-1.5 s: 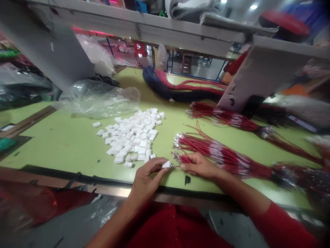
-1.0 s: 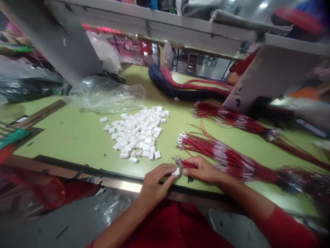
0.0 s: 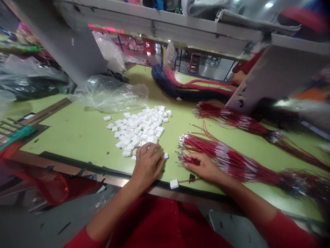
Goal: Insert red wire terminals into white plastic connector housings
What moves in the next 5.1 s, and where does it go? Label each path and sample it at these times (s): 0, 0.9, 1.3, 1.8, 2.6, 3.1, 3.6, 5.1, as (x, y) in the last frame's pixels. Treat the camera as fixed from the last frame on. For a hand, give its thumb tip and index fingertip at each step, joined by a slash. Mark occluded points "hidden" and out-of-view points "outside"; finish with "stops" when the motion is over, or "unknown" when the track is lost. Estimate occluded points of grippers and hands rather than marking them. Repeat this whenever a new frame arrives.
white connector housing: hidden (177, 172) (175, 157) (178, 155) stops
white connector housing: hidden hidden hidden (168, 165) (175, 165) (178, 168) (178, 177) (178, 177)
left hand: (164, 158)/(166, 155) (176, 175)/(180, 168) (153, 161)/(163, 154) (168, 167)/(172, 164) (176, 167)/(179, 163) (177, 168)/(181, 167) (169, 161)/(170, 157) (175, 169)/(174, 162)
right hand: (182, 164)/(184, 166) (182, 170)/(187, 172) (184, 163)/(186, 169) (186, 161)/(186, 163) (188, 171)/(197, 168) (187, 174)/(194, 171) (186, 167)/(190, 168) (185, 165)/(190, 172)

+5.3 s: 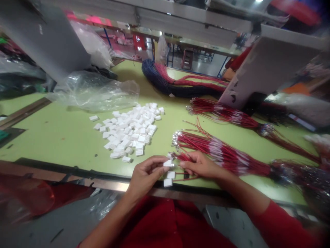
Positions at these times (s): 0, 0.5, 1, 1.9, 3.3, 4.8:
white connector housing: (169, 164) (173, 169) (170, 168) stops
left hand: (168, 168)/(167, 161) (172, 171)/(175, 167) (129, 163)/(133, 155) (165, 162)/(165, 158) (163, 165)/(163, 159) (171, 163)/(165, 165)
right hand: (178, 163)/(184, 169) (176, 168)/(181, 173) (177, 162)/(182, 170) (178, 166)/(182, 168) (179, 160)/(180, 163) (181, 160)/(182, 162)

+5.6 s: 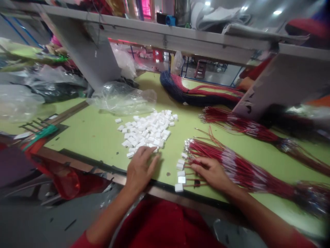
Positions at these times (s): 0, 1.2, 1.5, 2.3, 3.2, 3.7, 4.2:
white connector housing: hidden hidden hidden hidden (180, 165) (179, 166) (185, 171)
left hand: (160, 157)/(160, 152) (175, 164)/(177, 168) (182, 168)/(182, 171) (160, 147)/(164, 147) (180, 167)/(182, 162) (179, 167)/(183, 162) (187, 172)/(187, 169)
right hand: (191, 165)/(190, 168) (195, 173)/(189, 173) (193, 173)/(190, 175) (191, 164)/(189, 167) (194, 165)/(196, 168) (191, 169)/(193, 176) (189, 169)/(190, 175)

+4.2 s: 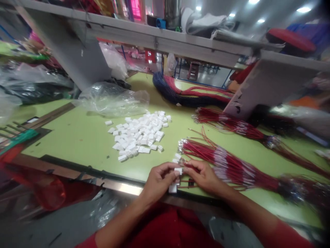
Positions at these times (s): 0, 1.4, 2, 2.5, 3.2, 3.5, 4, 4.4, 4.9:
white connector housing: (178, 171) (176, 178) (176, 178) (176, 178) hidden hidden hidden hidden hidden
white connector housing: hidden (174, 163) (173, 170) (173, 170) hidden hidden hidden hidden hidden
white connector housing: hidden hidden hidden (164, 155) (172, 167) (173, 169) (176, 174) (173, 175) hidden
white connector housing: hidden hidden hidden hidden hidden hidden hidden (147, 151) (171, 163)
left hand: (181, 172)/(181, 169) (172, 166)/(172, 160) (162, 159)/(166, 152) (163, 157)/(166, 155) (172, 165)/(175, 165) (174, 166)/(176, 170) (178, 170)/(179, 174) (151, 152)/(143, 156) (170, 166)/(173, 160)
right hand: (183, 169)/(184, 175) (185, 166)/(188, 175) (186, 163)/(184, 168) (186, 162)/(190, 169) (184, 171)/(187, 174) (184, 172)/(187, 175) (181, 174)/(183, 179) (184, 165)/(183, 168) (184, 167)/(187, 169)

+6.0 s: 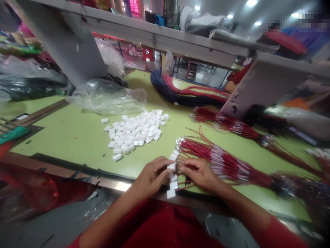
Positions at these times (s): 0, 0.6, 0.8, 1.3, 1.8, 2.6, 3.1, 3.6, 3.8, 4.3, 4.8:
pile of white connector housings: (136, 131) (136, 131) (136, 131) (136, 131) (140, 129) (147, 131) (144, 131) stops
white connector housing: (172, 167) (173, 173) (175, 173) (173, 171) hidden hidden hidden hidden hidden hidden hidden
white connector housing: hidden hidden hidden hidden hidden hidden (154, 155) (170, 162) (171, 164) (173, 169) (169, 174)
left hand: (171, 169)/(178, 164) (172, 175)/(182, 167) (174, 175)/(182, 170) (174, 175)/(178, 169) (114, 130)/(103, 118) (143, 155)/(134, 131) (152, 159)/(154, 157) (170, 162)/(168, 159) (171, 164)/(169, 161) (173, 169)/(172, 167) (162, 153)/(161, 153)
right hand: (180, 168)/(180, 174) (184, 178)/(186, 182) (182, 175)/(185, 180) (180, 170)/(179, 175) (180, 163)/(179, 170) (185, 161)/(182, 164) (183, 161)/(185, 165) (183, 167)/(182, 168) (184, 168)/(182, 170) (182, 170)/(179, 173) (184, 164)/(184, 165)

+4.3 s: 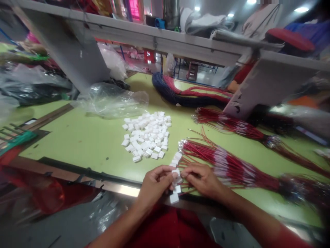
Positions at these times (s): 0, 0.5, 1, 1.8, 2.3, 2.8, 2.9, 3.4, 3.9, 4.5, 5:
bundle of red wires with metal terminals: (227, 164) (229, 165) (229, 165) (227, 162) (229, 162) (227, 163) (227, 162) (228, 168) (228, 160) (226, 157) (224, 155)
white connector housing: (174, 198) (174, 198) (174, 198) (174, 198) (176, 214) (176, 219) stops
white connector housing: (177, 189) (177, 189) (177, 189) (177, 189) (180, 204) (180, 210) stops
white connector housing: (176, 172) (172, 178) hidden hidden hidden hidden hidden hidden hidden hidden hidden
left hand: (176, 172)/(174, 170) (164, 156)/(163, 155) (174, 169)/(177, 164) (176, 171)/(183, 166) (179, 171)/(182, 167) (178, 181)/(179, 179) (179, 180)/(178, 179) (181, 161)/(187, 164) (181, 157)/(187, 155) (182, 159)/(184, 161) (167, 156)/(174, 151)
right hand: (185, 173)/(182, 177) (187, 167)/(187, 168) (190, 166)/(184, 166) (186, 169)/(188, 177) (191, 162)/(193, 149) (194, 163)/(193, 161) (195, 158)/(193, 156) (201, 147)/(195, 143) (190, 148)/(189, 154) (189, 154)/(194, 162) (187, 162)/(186, 166)

